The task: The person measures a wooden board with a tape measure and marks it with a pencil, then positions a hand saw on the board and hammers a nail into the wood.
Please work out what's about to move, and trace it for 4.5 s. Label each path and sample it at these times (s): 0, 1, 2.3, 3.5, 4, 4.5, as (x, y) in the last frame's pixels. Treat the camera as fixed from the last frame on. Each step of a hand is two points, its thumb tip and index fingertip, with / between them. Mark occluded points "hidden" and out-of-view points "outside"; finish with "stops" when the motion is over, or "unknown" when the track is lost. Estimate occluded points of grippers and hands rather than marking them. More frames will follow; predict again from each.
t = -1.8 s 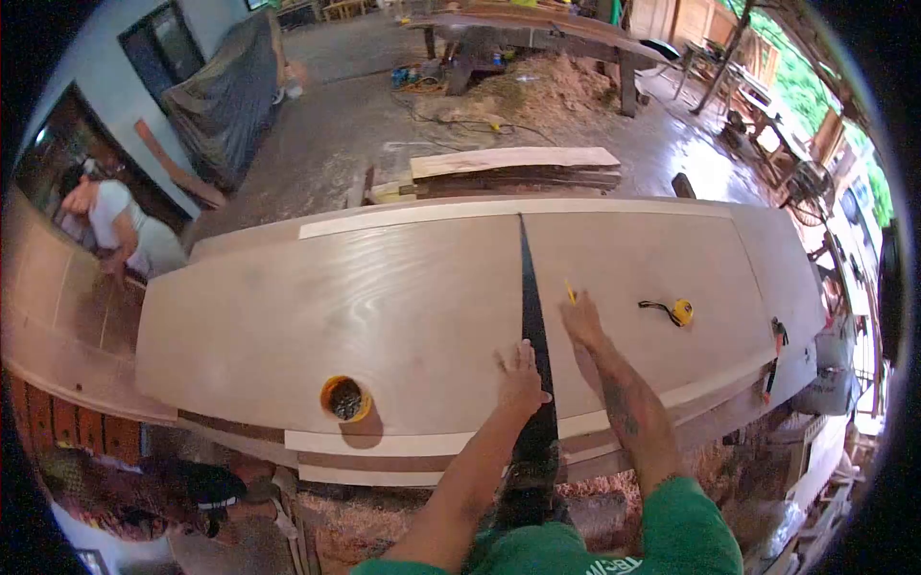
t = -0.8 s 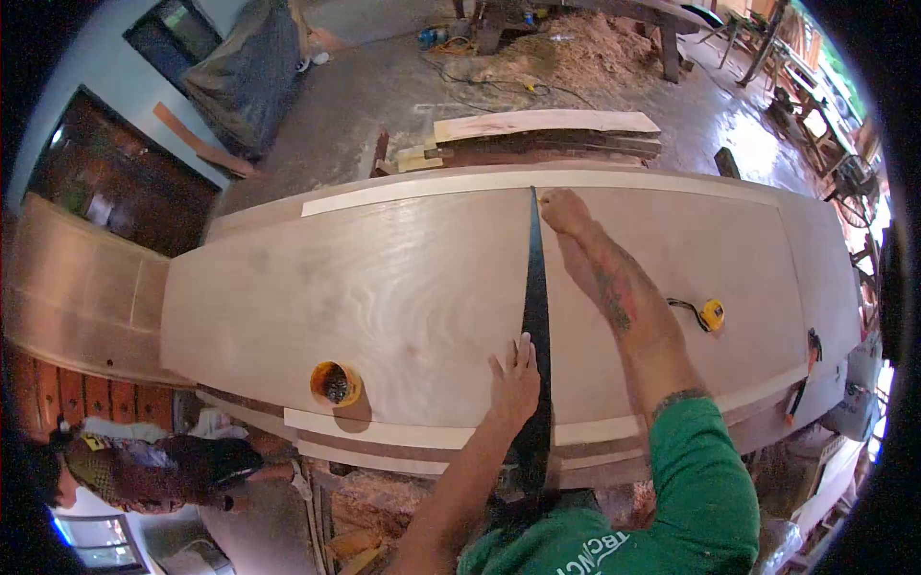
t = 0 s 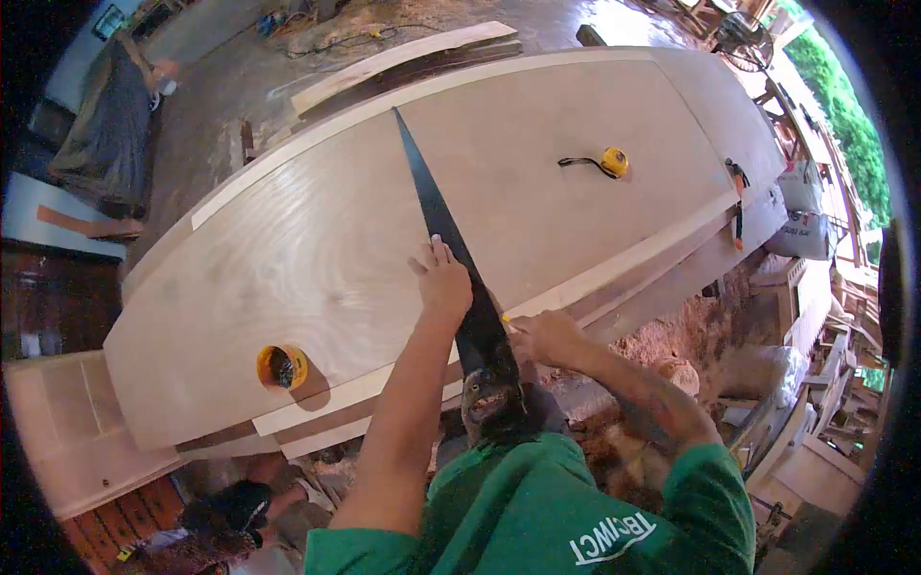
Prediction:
hand saw: (466, 287) (464, 294) (328, 340) (300, 365) (295, 369) (292, 364)
yellow pencil: (508, 319) (518, 347) (371, 409) (360, 415) stops
left hand: (457, 276)/(442, 245) (438, 351)/(409, 332) (289, 376)/(259, 353) (307, 384)/(285, 350) (298, 386)/(277, 352) (295, 392)/(271, 358)
right hand: (517, 344)/(515, 326) (504, 381)/(512, 362) (368, 434)/(387, 431) (346, 432)/(359, 437) (336, 436)/(350, 441) (344, 440)/(358, 444)

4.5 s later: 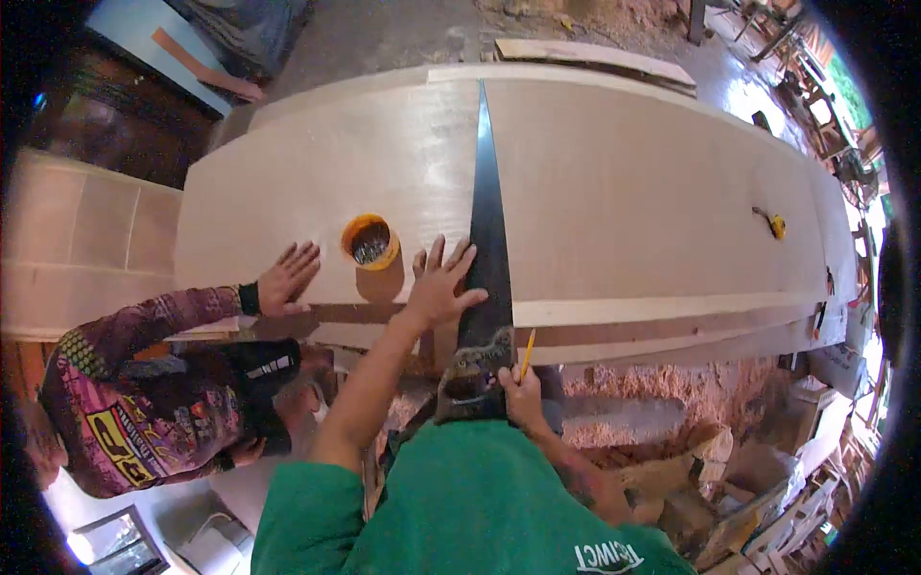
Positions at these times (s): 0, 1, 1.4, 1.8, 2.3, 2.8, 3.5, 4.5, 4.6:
hand saw: (489, 266) (493, 274) (491, 269) (492, 261) (495, 233) (485, 249) (486, 270) stops
yellow pencil: (527, 354) (527, 351) (525, 355) (524, 348) (521, 248) (492, 228) (490, 226) (497, 218) (497, 219)
right hand: (500, 370)/(513, 379) (499, 371)/(516, 380) (497, 373)/(514, 383) (502, 372)/(515, 379) (506, 277)/(524, 269) (491, 256)/(510, 246) (492, 265)/(513, 245) (493, 253)/(514, 239) (491, 253)/(518, 240)

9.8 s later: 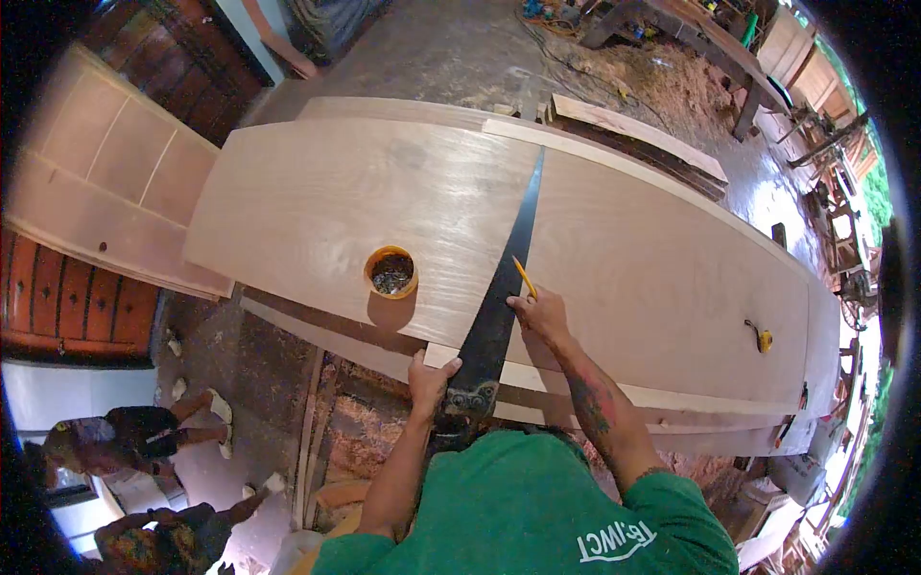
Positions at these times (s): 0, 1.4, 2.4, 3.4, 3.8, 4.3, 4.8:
hand saw: (494, 319) (494, 319) (496, 318) (494, 318) (497, 317) (468, 331) (321, 213)
yellow pencil: (525, 277) (525, 277) (564, 160) (540, 262) (513, 371) (591, 347) (605, 411)
left hand: (459, 361)/(441, 353) (458, 362)/(441, 353) (458, 362)/(434, 356) (459, 360)/(432, 355) (458, 360)/(432, 355) (419, 376)/(402, 356) (290, 252)/(290, 250)
right hand: (509, 300)/(532, 307) (509, 299)/(531, 306) (562, 165)/(567, 169) (543, 270)/(546, 267) (522, 398)/(523, 390) (598, 369)/(601, 366) (601, 437)/(608, 421)

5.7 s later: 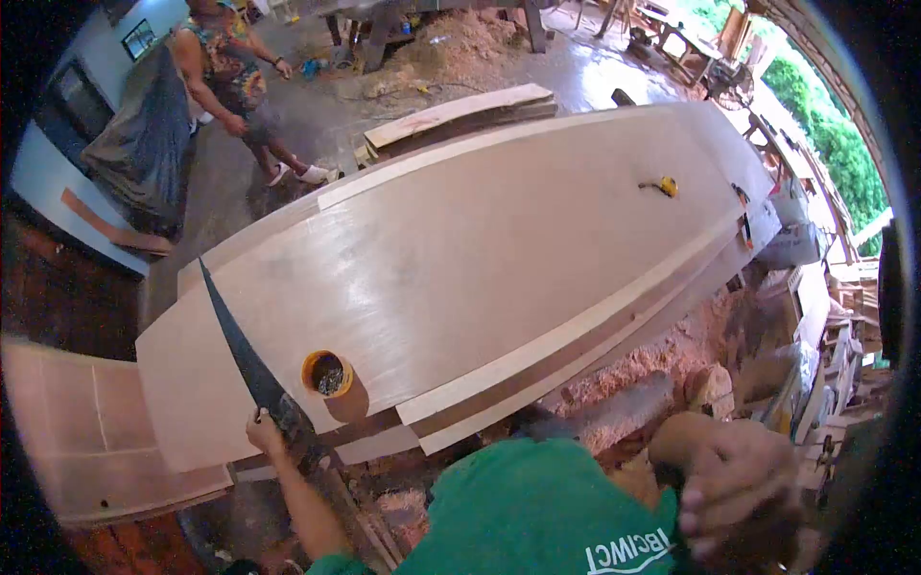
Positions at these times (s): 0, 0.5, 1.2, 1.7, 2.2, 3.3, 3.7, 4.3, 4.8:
claw hammer with orange handle: (744, 216) (744, 216) (744, 216) (744, 216) (744, 216) (749, 224) (708, 241) (670, 247) (622, 254)
left hand: (263, 410)/(257, 411) (304, 393)/(297, 382) (320, 383)/(319, 374) (311, 376)/(305, 371) (593, 258)/(591, 253) (579, 283)/(572, 280) (600, 269)/(595, 262) unknown
right hand: outside (778, 520)/(767, 500) (782, 217)/(777, 218) (720, 258)/(723, 258) (739, 285)/(743, 279) (741, 237)/(743, 235) (715, 268)/(714, 265) unknown

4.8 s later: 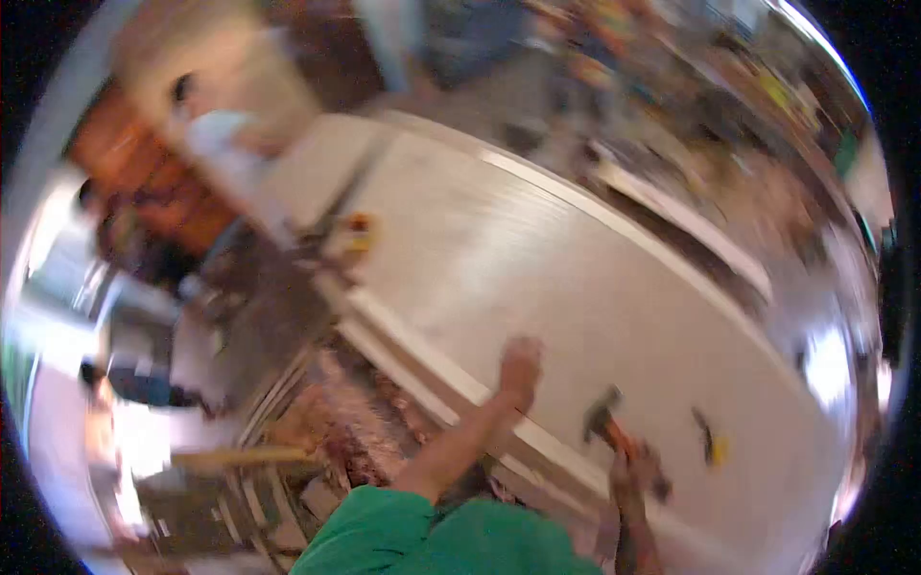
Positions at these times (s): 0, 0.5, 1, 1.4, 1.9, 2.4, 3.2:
small metal nails: hidden (613, 337) (618, 339) (604, 358) (580, 370) stops
left hand: (536, 362)/(538, 349) (613, 342)/(616, 335) (620, 343)/(620, 339) (604, 355)/(604, 353) (584, 374)/(589, 370) stops

